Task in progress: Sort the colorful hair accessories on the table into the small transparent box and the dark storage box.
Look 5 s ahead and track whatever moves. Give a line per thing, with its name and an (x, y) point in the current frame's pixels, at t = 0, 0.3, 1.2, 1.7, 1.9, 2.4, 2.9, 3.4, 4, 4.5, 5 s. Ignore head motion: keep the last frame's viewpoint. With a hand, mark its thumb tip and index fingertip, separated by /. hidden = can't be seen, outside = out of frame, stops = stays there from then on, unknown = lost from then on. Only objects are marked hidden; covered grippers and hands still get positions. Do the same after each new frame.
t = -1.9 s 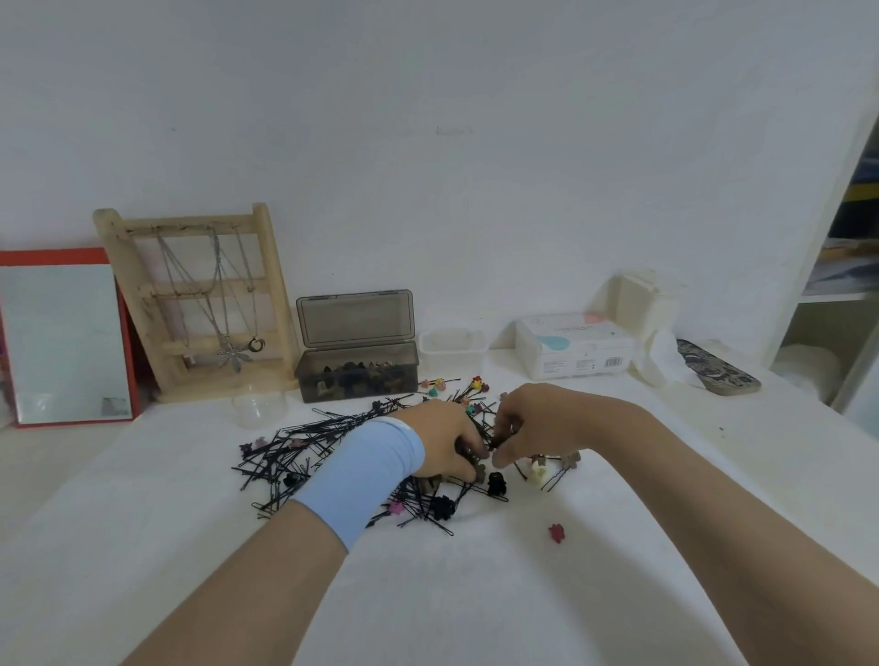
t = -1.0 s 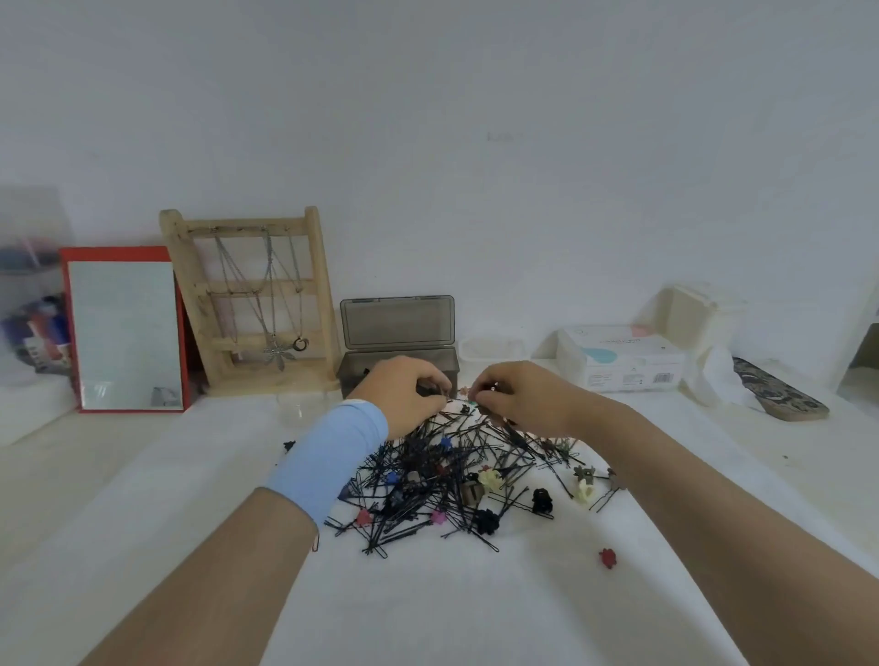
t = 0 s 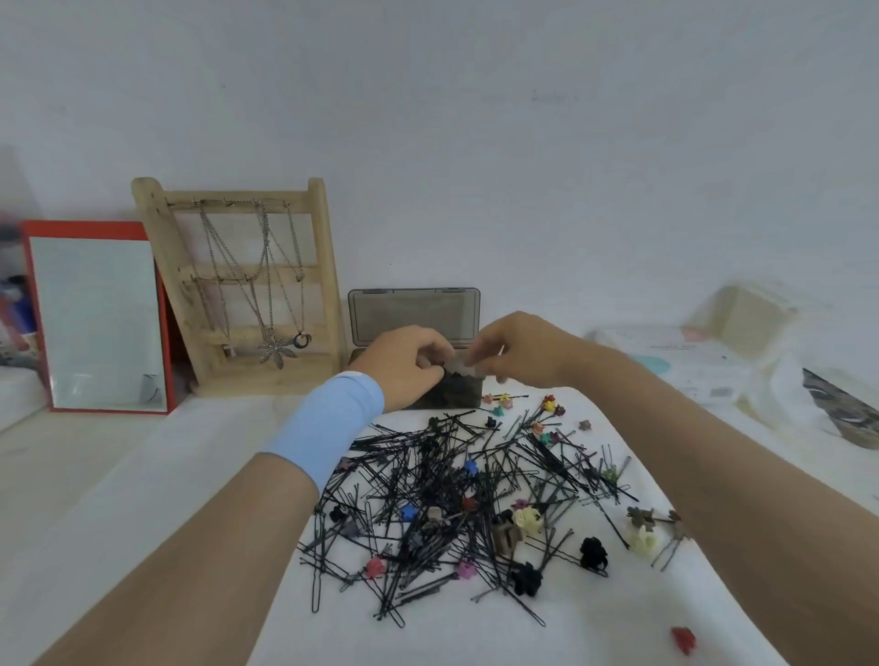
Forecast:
black flower clip: (526, 579) (526, 579) (526, 579) (526, 579) (526, 579) (526, 579) (526, 579) (526, 579) (522, 573) (490, 478) (454, 352)
brown claw clip: (505, 537) (505, 537) (493, 517) (482, 477) hidden hidden hidden hidden hidden hidden hidden
left hand: (437, 366)/(456, 357) (527, 475)/(522, 469) (504, 533)/(498, 495) (496, 491)/(503, 475) (486, 490)/(492, 474) (496, 446)/(488, 462) (483, 437)/(482, 440) (442, 516)/(452, 501) (450, 502)/(423, 509) (428, 451)/(423, 450) (413, 349)/(422, 336)
right hand: (477, 367)/(465, 365) (537, 485)/(541, 477) (526, 525)/(508, 516) (533, 515)/(514, 501) (534, 514)/(515, 494) (541, 465)/(516, 487) (497, 465)/(494, 452) (520, 547)/(497, 526) (521, 584)/(499, 565) (489, 473)/(475, 471) (458, 353)/(456, 347)

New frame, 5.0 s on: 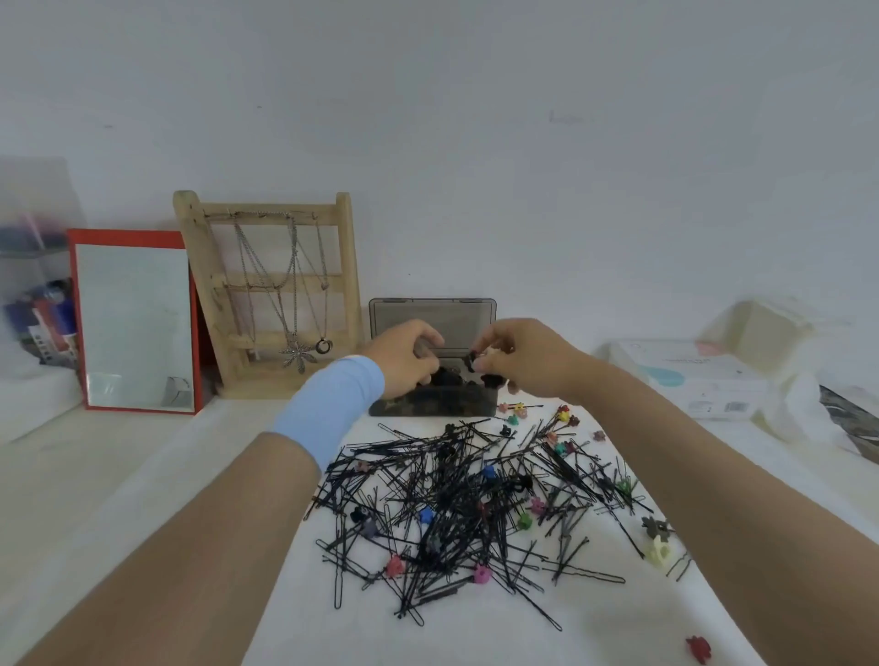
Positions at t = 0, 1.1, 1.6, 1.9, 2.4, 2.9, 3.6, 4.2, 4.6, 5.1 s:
olive flower clip: (657, 527) (657, 527) (657, 527) (655, 536) (562, 408) hidden hidden hidden hidden hidden
left hand: (433, 357)/(442, 345) (641, 510)/(635, 498) (636, 516)/(644, 512) (638, 529)/(635, 511) (520, 404)/(533, 400) (423, 363)/(433, 347) (602, 498)/(607, 495) (605, 478)/(620, 466) (595, 474)/(606, 465) (569, 422)/(578, 420)
right hand: (477, 363)/(475, 357) (656, 504)/(643, 502) (695, 512)/(655, 513) (679, 555)/(659, 540) (578, 418)/(565, 417) (463, 365)/(449, 348) (624, 487)/(616, 491) (688, 542)/(667, 542) (631, 484)/(615, 487) (613, 432)/(600, 416)

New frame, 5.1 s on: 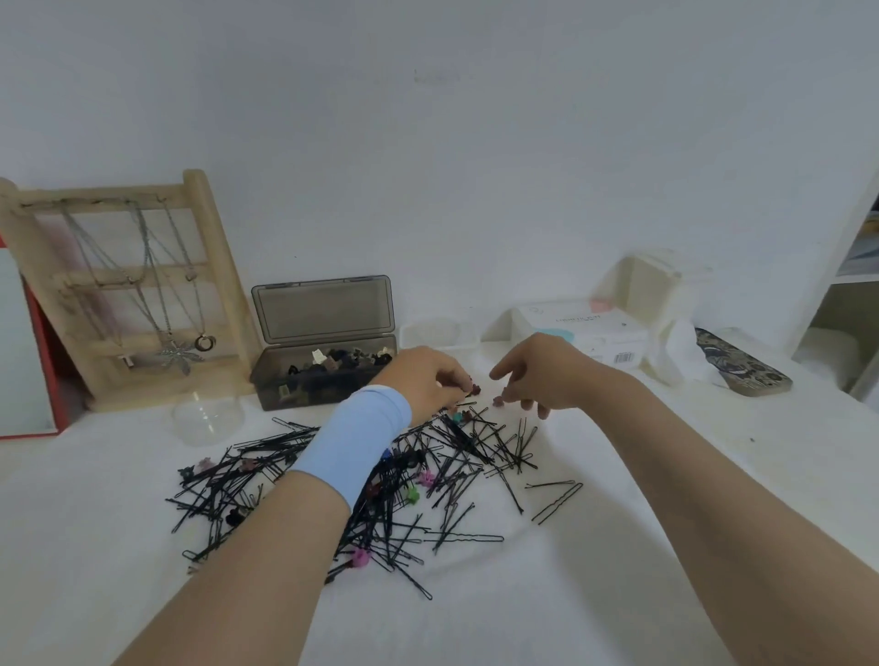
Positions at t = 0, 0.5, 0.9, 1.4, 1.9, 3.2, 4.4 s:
small round transparent box: (207, 417) (207, 417) (207, 417) (207, 417) (207, 417) (207, 417) (173, 423)
left hand: (461, 392)/(471, 388) (452, 406)/(457, 399) (401, 390)/(401, 384) (211, 396)/(220, 380) (179, 419)/(185, 415) (204, 404)/(210, 386) (194, 431)/(185, 428)
right hand: (505, 396)/(495, 381) (493, 391)/(477, 397) (428, 379)/(416, 374) (224, 374)/(214, 372) (215, 395)/(203, 397) (240, 390)/(225, 393) (225, 548)/(229, 536)

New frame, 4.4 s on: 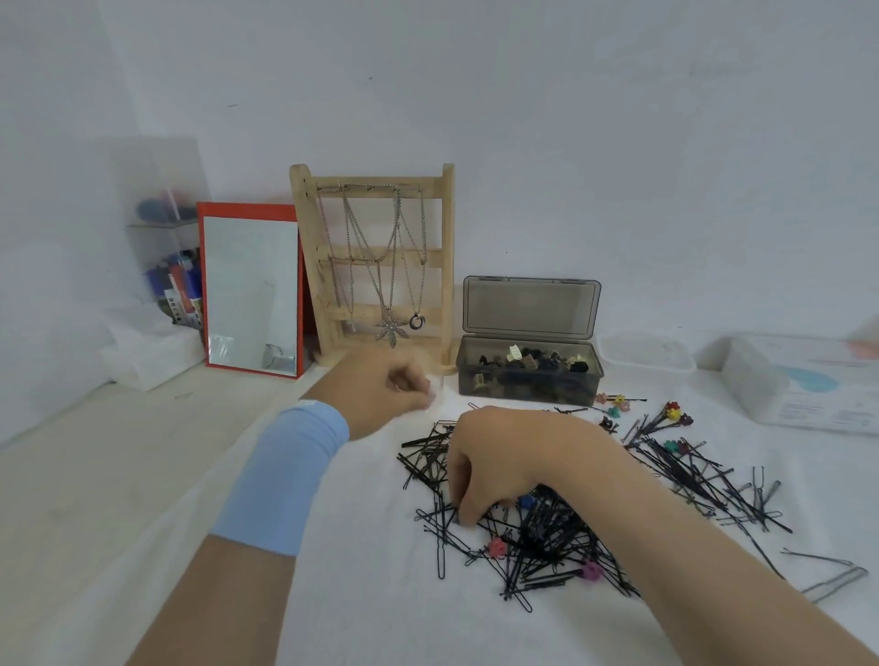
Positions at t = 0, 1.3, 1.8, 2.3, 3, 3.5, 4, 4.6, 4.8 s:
small round transparent box: (419, 391) (481, 418) (500, 424) (500, 424) (500, 424) (500, 424) (490, 421) stops
coral flower clip: (496, 547) (496, 547) (496, 547) (512, 532) hidden hidden hidden hidden hidden
blue flower clip: (593, 464) (593, 464) hidden hidden hidden hidden (554, 392) hidden hidden
left hand: (432, 403)/(428, 398) (487, 438)/(490, 380) (511, 497)/(514, 487) (526, 533)/(516, 524) (548, 521)/(556, 519) (527, 404)/(529, 405) (495, 440)/(502, 379) (505, 433)/(512, 371) (535, 404)/(540, 390)
right hand: (457, 518)/(456, 507) (504, 416)/(507, 413) (515, 504)/(514, 490) (535, 462)/(530, 461) (581, 467)/(586, 462) (590, 466)/(592, 462) (556, 396)/(556, 391) (558, 401)/(537, 395) (560, 418)/(531, 402)

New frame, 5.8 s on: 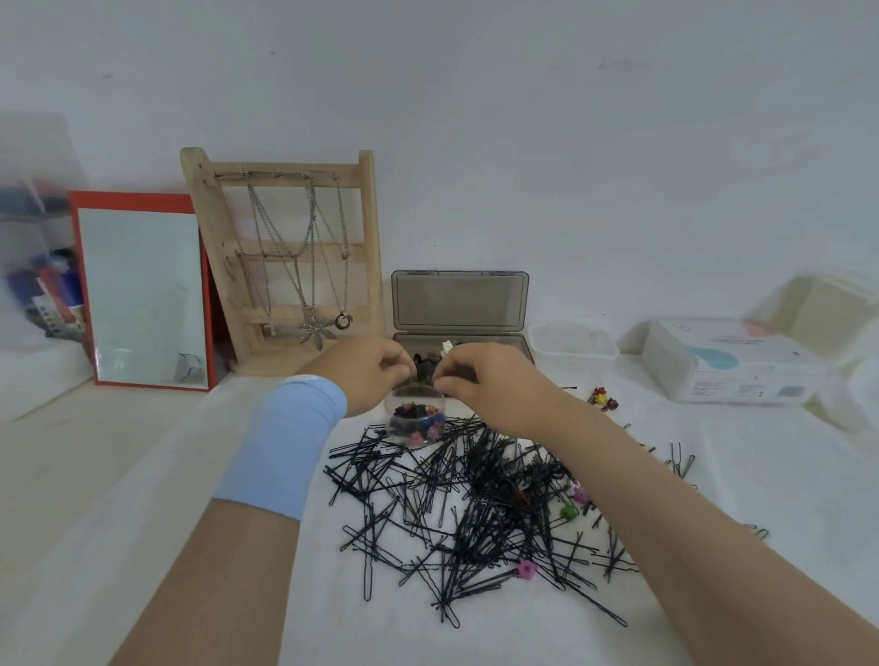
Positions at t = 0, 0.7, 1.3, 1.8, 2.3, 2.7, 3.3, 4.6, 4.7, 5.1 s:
small round transparent box: (415, 416) (492, 407) hidden hidden (503, 405) (504, 404) (522, 410) stops
left hand: (408, 368)/(416, 374) (509, 430)/(484, 372) (548, 393)/(556, 394) (537, 402)/(540, 407) (504, 360)/(518, 349) (507, 405)/(495, 368) (560, 383)/(572, 377) (503, 368)/(519, 364) (503, 367)/(518, 362) (535, 405)/(544, 404)
right hand: (436, 378)/(434, 384) (590, 375)/(569, 375) (552, 402)/(538, 400) (557, 404)/(551, 406) (555, 401)/(534, 388) (545, 370)/(531, 360) (612, 382)/(591, 379) (549, 378)/(537, 368) (531, 384)/(515, 371) (585, 413)/(574, 404)

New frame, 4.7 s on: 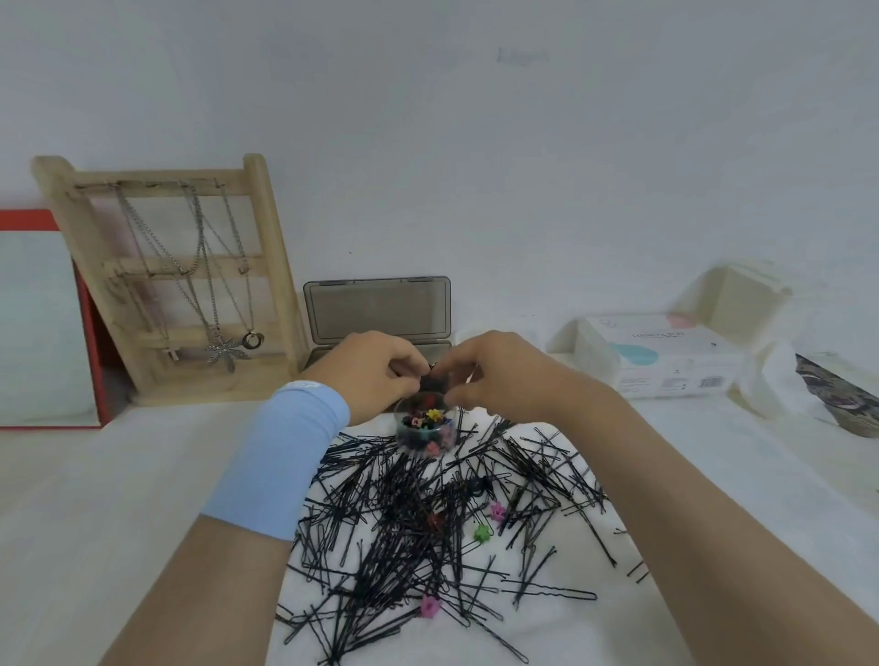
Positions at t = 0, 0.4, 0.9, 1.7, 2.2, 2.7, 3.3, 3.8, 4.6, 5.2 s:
green flower clip: (482, 533) (482, 533) (482, 533) (482, 533) (482, 533) (494, 527) (454, 462) (427, 418) hidden hidden
left hand: (418, 380)/(433, 374) (448, 420)/(458, 418) (434, 503)/(445, 486) (429, 501)/(428, 498) (452, 478)/(450, 479) (490, 527)/(497, 522) (430, 396)/(437, 380) (393, 405)/(403, 393) (443, 400)/(449, 405) (438, 486)/(444, 492)
right hand: (448, 396)/(432, 383) (511, 421)/(499, 412) (453, 393)/(448, 391) (461, 459)/(459, 454) (498, 467)/(491, 457) (488, 513)/(511, 515) (449, 398)/(450, 400) (420, 357)/(421, 332) (471, 376)/(463, 373) (469, 519)/(458, 512)

